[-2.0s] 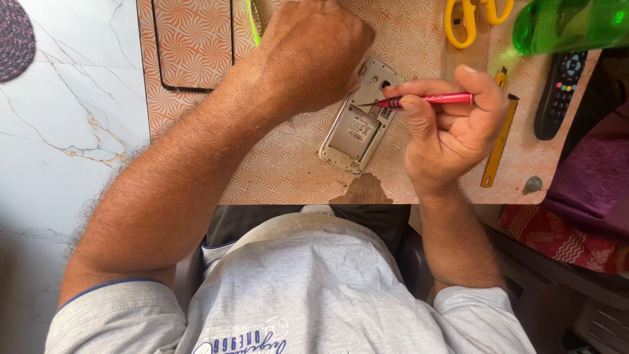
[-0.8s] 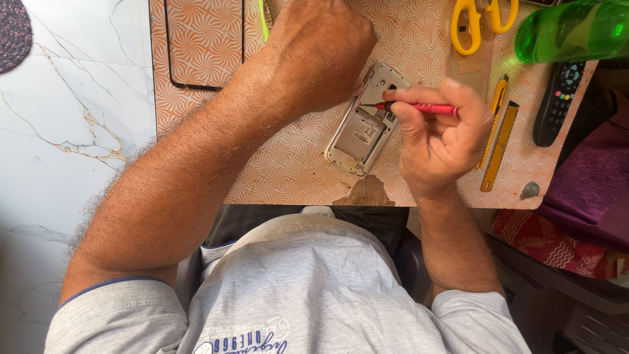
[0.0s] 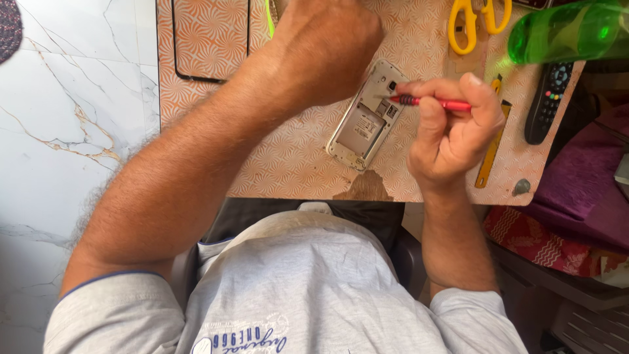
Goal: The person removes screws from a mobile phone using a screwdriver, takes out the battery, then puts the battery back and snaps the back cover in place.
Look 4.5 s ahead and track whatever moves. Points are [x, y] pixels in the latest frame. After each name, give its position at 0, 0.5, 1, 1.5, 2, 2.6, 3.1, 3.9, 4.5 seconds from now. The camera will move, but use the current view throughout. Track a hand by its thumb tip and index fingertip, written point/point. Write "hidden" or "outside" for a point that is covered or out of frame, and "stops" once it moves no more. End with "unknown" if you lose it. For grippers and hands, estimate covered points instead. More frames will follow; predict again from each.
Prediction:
red precision screwdriver: [423, 102] [477, 109] [451, 104] [412, 90] [406, 90] [407, 88] [407, 91] [405, 95] [404, 96]
left hand: [350, 49]/[352, 47] outside/[424, 321] [382, 199]/[377, 195] [356, 172]/[352, 114] [352, 168]/[353, 97] [354, 167]/[351, 101] stops
right hand: [426, 107]/[466, 84] [480, 104]/[533, 80] [450, 104]/[495, 81] [395, 90]/[412, 74] [396, 96]/[438, 73] [393, 91]/[432, 62] [391, 95]/[428, 69] [393, 90]/[406, 72] [395, 93]/[395, 77]

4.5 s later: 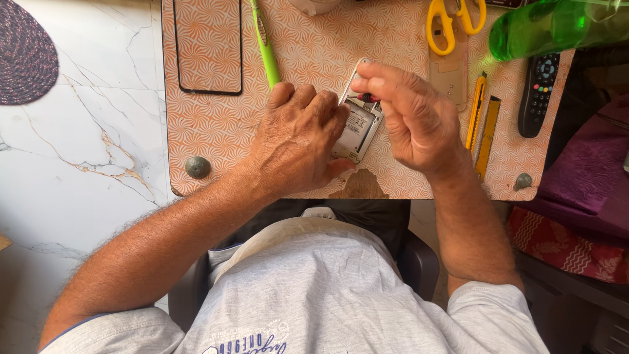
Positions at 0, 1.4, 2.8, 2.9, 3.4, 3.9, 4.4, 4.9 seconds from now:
right hand: [377, 97]/[375, 82] [379, 87]/[385, 63] [365, 99]/[378, 69] [372, 91]/[383, 60] [365, 99]/[379, 60] [372, 92]/[376, 64] [359, 96]/[371, 70] [370, 90]/[375, 73]

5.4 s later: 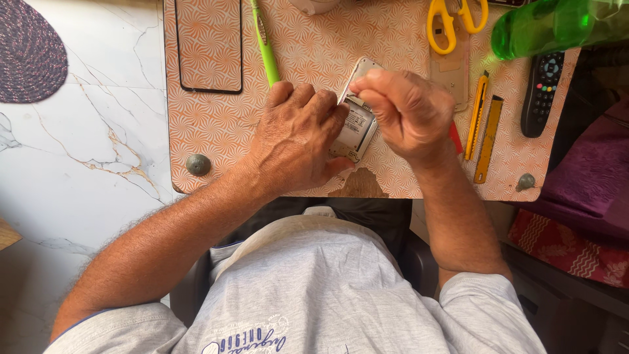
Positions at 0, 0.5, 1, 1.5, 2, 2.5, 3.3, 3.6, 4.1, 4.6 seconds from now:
red precision screwdriver: [381, 93] [451, 95] [515, 97] [506, 100] [491, 100] [409, 91] [407, 112] [404, 116] [434, 124] [428, 128]
left hand: [347, 169]/[340, 106] [349, 165]/[345, 102] [352, 162]/[341, 92] [350, 160]/[343, 90] [347, 127]/[351, 120] [355, 131]/[353, 117] [351, 123]/[344, 118] [353, 125]/[342, 115] [347, 165]/[345, 124] [347, 164]/[341, 126]
right hand: [360, 96]/[369, 76] [361, 91]/[371, 72] [510, 85]/[544, 66] [500, 90]/[532, 71] [500, 84]/[535, 65] [427, 74]/[446, 49] [409, 107]/[442, 80] [404, 114]/[440, 86] [425, 122]/[455, 106] [417, 127]/[449, 107]

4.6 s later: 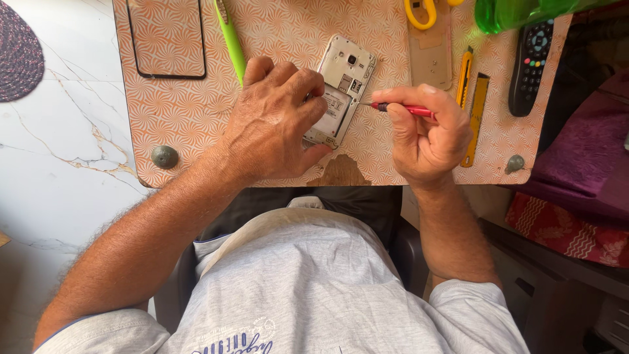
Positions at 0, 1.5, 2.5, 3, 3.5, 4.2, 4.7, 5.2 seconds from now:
red precision screwdriver: [405, 109] [428, 83] [405, 93] [403, 92] [390, 79] stops
left hand: [326, 152]/[318, 111] [321, 148]/[310, 119] [329, 138]/[313, 110] [328, 138]/[311, 111] [322, 133]/[310, 108] stops
right hand: [395, 108]/[426, 86] [425, 85]/[466, 62] [396, 92]/[418, 75] [394, 92]/[418, 69] [378, 85]/[403, 51] [401, 82]/[407, 51] [394, 82]/[396, 57] [396, 80]/[397, 55]

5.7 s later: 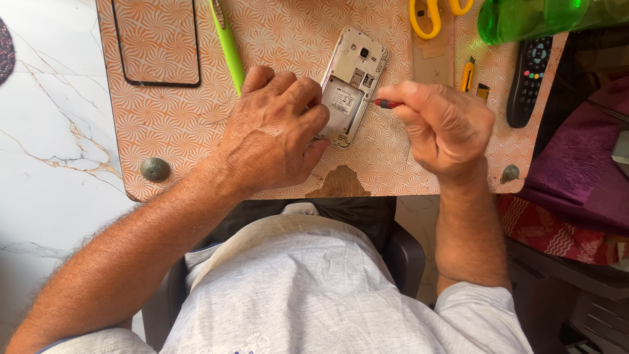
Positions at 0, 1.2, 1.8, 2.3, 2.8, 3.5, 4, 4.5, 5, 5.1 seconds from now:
red precision screwdriver: [397, 104] [405, 102] [404, 101] [413, 105] [406, 101] [399, 97] [408, 90] [413, 86] [523, 69] [512, 70]
left hand: [326, 146]/[316, 123] [330, 144]/[322, 112] [321, 142]/[321, 100] [321, 144]/[317, 102] [320, 140]/[318, 99] [322, 137]/[322, 93] [320, 135]/[322, 92] [324, 137]/[325, 92] [354, 34]/[351, 8] [359, 32]/[359, 9]
right hand: [391, 113]/[402, 89] [394, 106]/[411, 82] [391, 103]/[401, 79] [384, 107]/[398, 84] [390, 102]/[404, 76] [383, 92]/[399, 73] [390, 88]/[406, 63] [387, 85]/[415, 51] [515, 69]/[539, 42] [512, 62]/[540, 41]

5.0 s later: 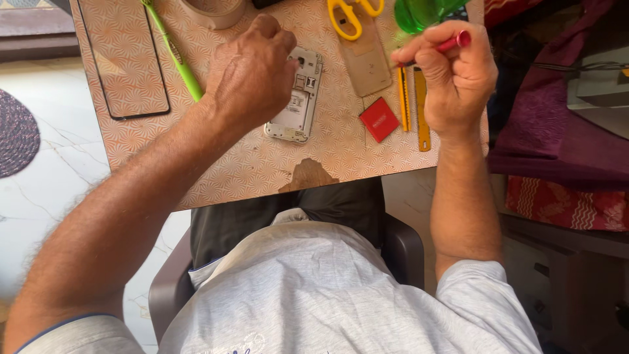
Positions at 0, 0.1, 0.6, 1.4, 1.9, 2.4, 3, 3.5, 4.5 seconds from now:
red precision screwdriver: [429, 52] [426, 56] [410, 51] [378, 51] [389, 39] [382, 46] [381, 66] [351, 123] [340, 125]
left hand: [293, 62]/[287, 43] [296, 59]/[293, 42] [295, 36]/[296, 34] [333, 89]/[337, 62] [338, 74]/[322, 68] [337, 70]/[316, 68] [302, 90]/[319, 71] [304, 76]/[304, 69] [306, 80]/[302, 53]
right hand: [421, 53]/[434, 28] [422, 50]/[440, 27] [407, 46]/[429, 25] [379, 41]/[409, 4] [394, 28]/outside [383, 38]/[426, 6] [383, 59]/[422, 32] [348, 126]/[376, 105] [331, 130]/[356, 110]

